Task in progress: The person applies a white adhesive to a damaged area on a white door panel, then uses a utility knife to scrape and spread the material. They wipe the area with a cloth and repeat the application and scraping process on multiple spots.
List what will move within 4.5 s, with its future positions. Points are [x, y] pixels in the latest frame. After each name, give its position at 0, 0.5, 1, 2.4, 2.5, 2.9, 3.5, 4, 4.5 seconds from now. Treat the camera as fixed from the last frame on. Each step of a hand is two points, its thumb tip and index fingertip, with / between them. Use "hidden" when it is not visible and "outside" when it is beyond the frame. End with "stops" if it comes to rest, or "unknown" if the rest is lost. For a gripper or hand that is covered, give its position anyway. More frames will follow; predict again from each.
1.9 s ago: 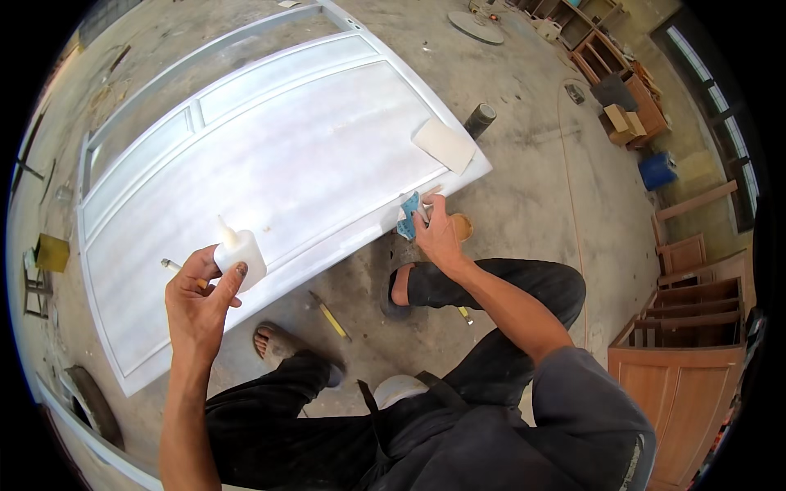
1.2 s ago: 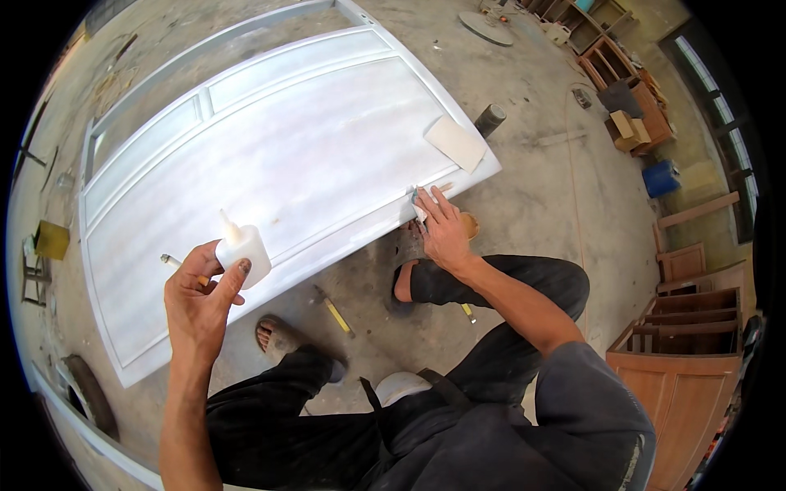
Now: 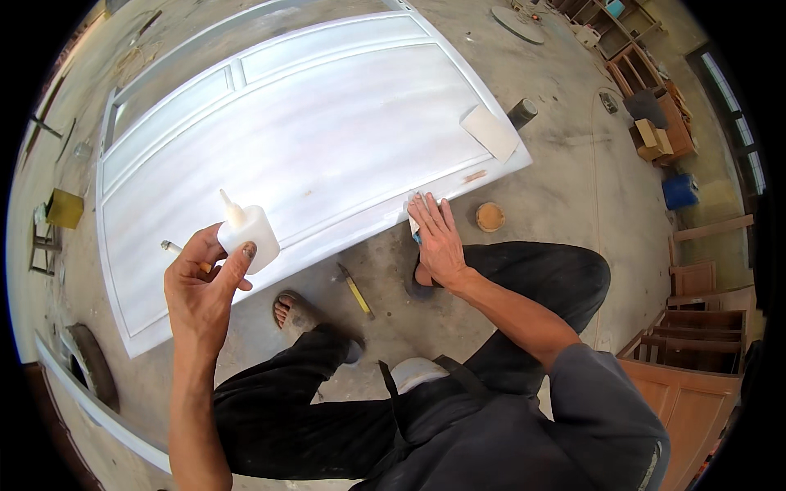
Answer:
white plastic glue bottle: [249, 236] [244, 234] [244, 240] [246, 235] [242, 236] [223, 237] [311, 273] [337, 290] [340, 290]
blue and white cloth: [415, 218] [343, 259] [340, 264] [302, 276] [321, 267] [373, 317] [380, 340] stops
lit cigarette: [174, 249] [168, 251] [172, 256] [173, 249] [171, 250] [156, 259] [244, 271] [173, 289] [169, 284]
left hand: [248, 247]/[240, 226] [243, 244]/[234, 225] [243, 253]/[234, 234] [246, 241]/[235, 223] [245, 244]/[233, 225] [226, 243]/[211, 226] [305, 292]/[297, 274] [226, 280]/[222, 273] [225, 276]/[227, 268]
right hand: [424, 235]/[413, 206] [358, 268]/[339, 243] [359, 269]/[335, 249] [319, 289]/[298, 268] [340, 279]/[318, 258] [381, 328]/[380, 321] [320, 298]/[308, 257] [338, 298]/[341, 282] [340, 294]/[344, 285]

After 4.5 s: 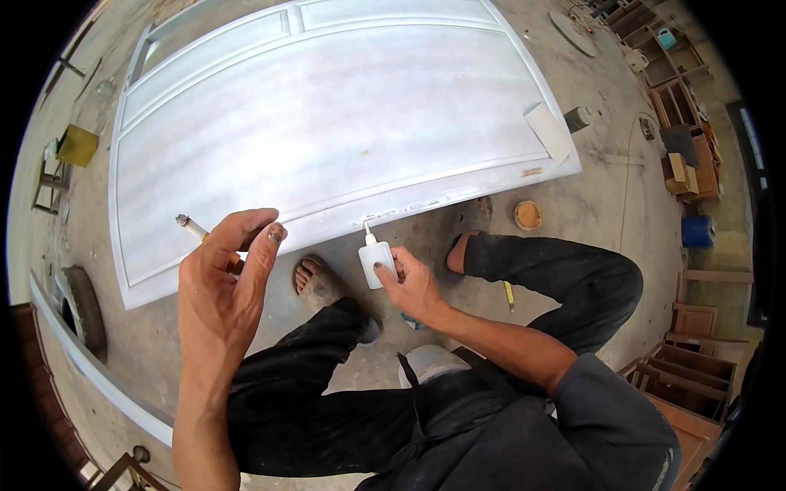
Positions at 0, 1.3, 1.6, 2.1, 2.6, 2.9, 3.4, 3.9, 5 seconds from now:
white plastic glue bottle: [377, 263] [374, 260] [369, 261] [369, 263] [367, 263] [360, 265] [358, 265] [358, 266] [381, 271]
lit cigarette: [194, 228] [191, 227] [192, 228] [190, 228] [188, 228] [188, 229] [185, 232] [186, 231] [226, 342]
left hand: [273, 227]/[271, 218] [272, 225]/[268, 217] [272, 224]/[269, 218] [269, 224]/[267, 217] [267, 225]/[265, 216] [266, 224]/[266, 217] [264, 225]/[262, 220] [265, 227]/[264, 222] [237, 316]/[238, 311]
right hand: [377, 267]/[381, 258] [374, 263]/[377, 257] [370, 263]/[374, 258] [371, 265]/[374, 259] [368, 264]/[372, 259] [362, 266]/[366, 263] [359, 267]/[361, 265] [359, 267]/[362, 265] [383, 279]/[386, 264]

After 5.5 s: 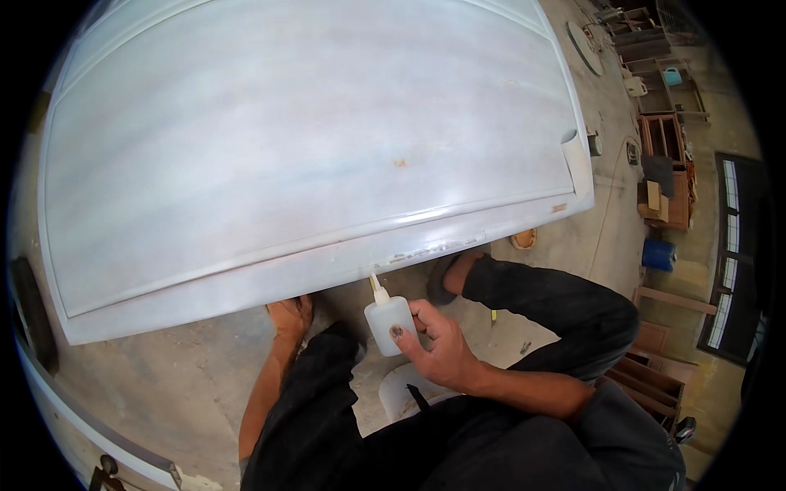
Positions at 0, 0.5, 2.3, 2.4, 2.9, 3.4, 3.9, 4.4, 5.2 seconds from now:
white plastic glue bottle: [389, 323] [385, 320] [383, 443] [418, 431] [350, 402] [343, 357] [351, 364] [364, 377] [442, 415]
wide knife with short yellow grip: [494, 315] [494, 315] [494, 315] [494, 315] hidden hidden hidden hidden [650, 306]
lit cigarette: hidden hidden outside outside outside [226, 450] [243, 452] [266, 463] [382, 435]
left hand: [302, 286]/[287, 271] [300, 292]/[285, 278] [404, 466]/[361, 410] [445, 452]/[411, 400] [390, 420]/[325, 328] [383, 368]/[308, 294] [386, 377]/[319, 313] [395, 386]/[347, 328] [458, 410]/[452, 367]
right hand: [394, 334]/[394, 313] [390, 330]/[388, 313] [417, 457]/[397, 412] [446, 444]/[428, 399] [547, 265]/[547, 267] [486, 278]/[486, 277] [486, 285]/[485, 282] [488, 291]/[487, 285] [619, 300]/[605, 296]

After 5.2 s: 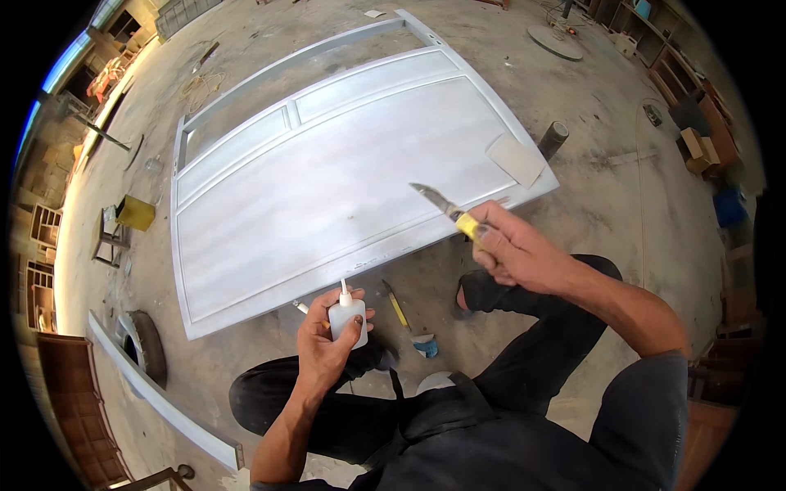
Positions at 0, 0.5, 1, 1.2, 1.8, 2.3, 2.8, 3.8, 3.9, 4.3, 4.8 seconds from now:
white plastic glue bottle: [348, 320] [378, 340] [389, 343] [395, 345] [400, 346] [404, 349] [407, 347] [406, 348] [386, 344] [262, 296] [326, 311]
wide knife with short yellow grip: [464, 222] [412, 336] [429, 334] [433, 345] [472, 326] [443, 357] [444, 356] [463, 318] [458, 321] [447, 330] [428, 329]
lit cigarette: [302, 307] [342, 327] [352, 330] [359, 334] [367, 342] [367, 341] [375, 352] [371, 338] [351, 336] [226, 282] [289, 290]
left hand: [358, 320]/[348, 291] [392, 336]/[389, 317] [407, 337]/[395, 317] [409, 338]/[401, 319] [411, 337]/[405, 323] [416, 344]/[407, 323] [413, 339]/[403, 324] [419, 338]/[411, 321] [401, 331]/[391, 315] [284, 281]/[277, 267] [342, 313]/[335, 293]
right hand: [480, 237]/[467, 239] [417, 345]/[413, 351] [428, 338]/[425, 354] [426, 349]/[427, 366] [461, 317]/[460, 335] [429, 354]/[428, 371] [428, 346]/[425, 362] [435, 327]/[433, 325] [436, 327]/[436, 327] [445, 334]/[449, 329] [339, 329]/[334, 304]

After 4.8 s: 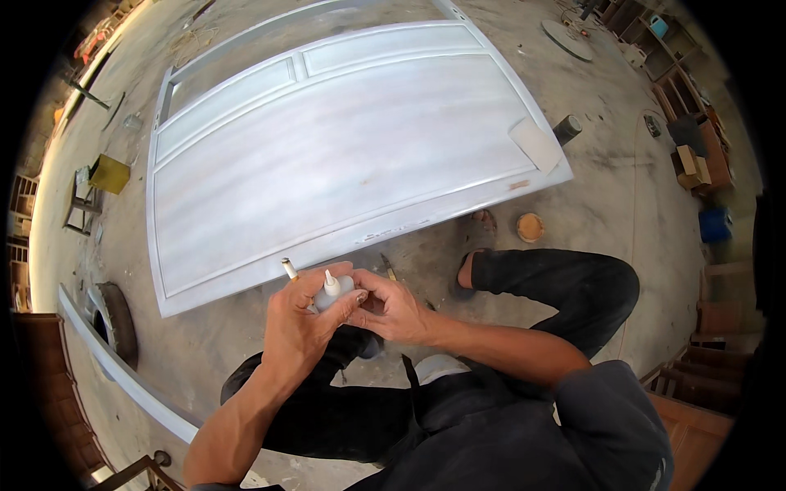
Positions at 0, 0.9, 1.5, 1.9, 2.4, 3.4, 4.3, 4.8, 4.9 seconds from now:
white plastic glue bottle: [332, 293] [386, 268] [384, 270] [382, 270] [373, 274] [356, 278] [337, 284] [329, 286] [338, 284]
wide knife with short yellow grip: [434, 314] [386, 313] stops
lit cigarette: [290, 269] [191, 271] [187, 274] [187, 273] [189, 271] [189, 272] [181, 273] stops
left hand: [355, 297]/[345, 273] [262, 263]/[240, 224] [256, 265]/[238, 228] [257, 263]/[238, 229] [254, 261]/[241, 228] [257, 263]/[239, 228] [250, 260]/[230, 228] stops
right hand: [344, 315]/[337, 285] [387, 273]/[390, 261] [382, 273]/[388, 263] [380, 273]/[385, 264] [373, 277]/[378, 268] [355, 281]/[361, 272] [336, 286]/[343, 277] [327, 288]/[335, 278] [336, 286]/[343, 278]

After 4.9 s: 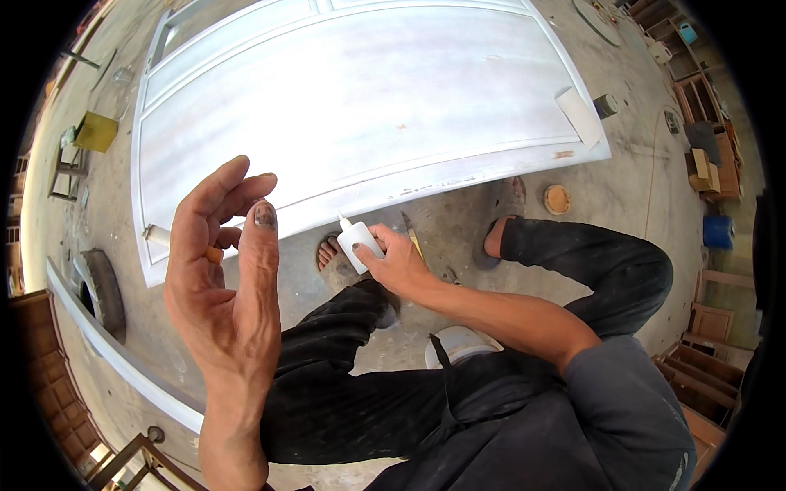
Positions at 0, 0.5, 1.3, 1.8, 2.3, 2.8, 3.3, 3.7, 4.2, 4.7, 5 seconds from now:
white plastic glue bottle: [360, 245] [452, 240] [463, 239] stops
blue and white cloth: [448, 298] [448, 298] [440, 299] [423, 281] [347, 200] [375, 192] [350, 248] [416, 308] stops
slim knife with long yellow grip: [415, 243] [415, 243] [415, 243] [415, 243] [415, 243] [415, 243] [415, 243] [415, 243] [434, 300] [594, 129] [530, 42]
lit cigarette: [160, 236] [168, 226] [184, 192] [192, 189] [185, 202] [185, 202] [184, 179] [177, 180] [209, 149] [258, 100] [267, 81]
left hand: [269, 212]/[239, 165] [270, 208]/[241, 154] [286, 174]/[267, 139] [288, 174]/[272, 138] [276, 180]/[262, 150] [271, 182]/[260, 158] [275, 161]/[265, 132] [266, 163]/[257, 134] [281, 142]/[272, 125] [291, 106]/[291, 91] [302, 79]/[291, 61]
right hand: [357, 247]/[363, 237] [451, 249]/[455, 233] [440, 308]/[446, 287] [433, 299]/[422, 288] [366, 235]/[349, 210] [389, 233]/[373, 205] [359, 279]/[338, 259] [418, 274]/[425, 259] [421, 299]/[419, 293] [545, 117]/[530, 109] [503, 113]/[483, 103]

